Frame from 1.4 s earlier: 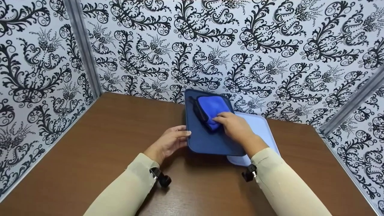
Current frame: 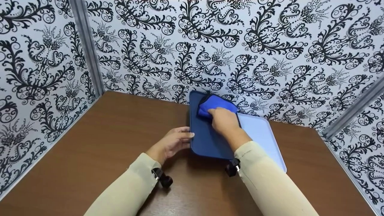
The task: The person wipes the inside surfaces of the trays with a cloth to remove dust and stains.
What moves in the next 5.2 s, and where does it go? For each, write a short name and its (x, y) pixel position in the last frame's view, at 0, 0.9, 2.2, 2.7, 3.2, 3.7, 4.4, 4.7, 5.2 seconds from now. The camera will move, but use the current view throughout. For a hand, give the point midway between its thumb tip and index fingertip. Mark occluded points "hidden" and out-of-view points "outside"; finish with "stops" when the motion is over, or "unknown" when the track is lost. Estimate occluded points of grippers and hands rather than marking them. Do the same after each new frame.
blue cloth with black trim: (217, 107) (207, 104) (221, 107) (221, 110) (214, 112) (209, 115) (217, 116) (222, 116) (223, 118)
right hand: (212, 116) (205, 114) (227, 118) (223, 121) (216, 124) (210, 128) (223, 128) (228, 127) (225, 130)

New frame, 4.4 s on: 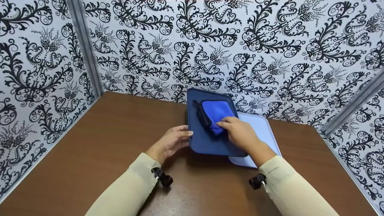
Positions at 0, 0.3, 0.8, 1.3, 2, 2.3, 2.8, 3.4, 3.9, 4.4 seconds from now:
blue cloth with black trim: (216, 115) (221, 115) (222, 117) (217, 120) (211, 127) (214, 128) (221, 125) (224, 128) (218, 131) (218, 135)
right hand: (222, 127) (227, 125) (224, 129) (217, 133) (215, 140) (223, 140) (230, 137) (227, 141) (220, 146) (224, 150)

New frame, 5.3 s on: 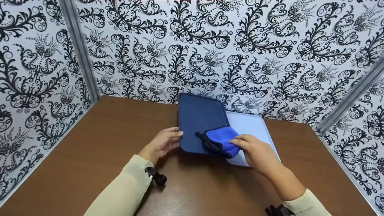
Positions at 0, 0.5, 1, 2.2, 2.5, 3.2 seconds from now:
dark blue tray: (205, 124) (198, 127) (195, 130) (195, 133) stops
blue cloth with black trim: (221, 141) (226, 147) (238, 153) (297, 142) (297, 152) (299, 163)
left hand: (183, 132) (176, 132) (173, 133) (172, 139) stops
right hand: (237, 145) (243, 142) (253, 142) (312, 138) (313, 149) (310, 176)

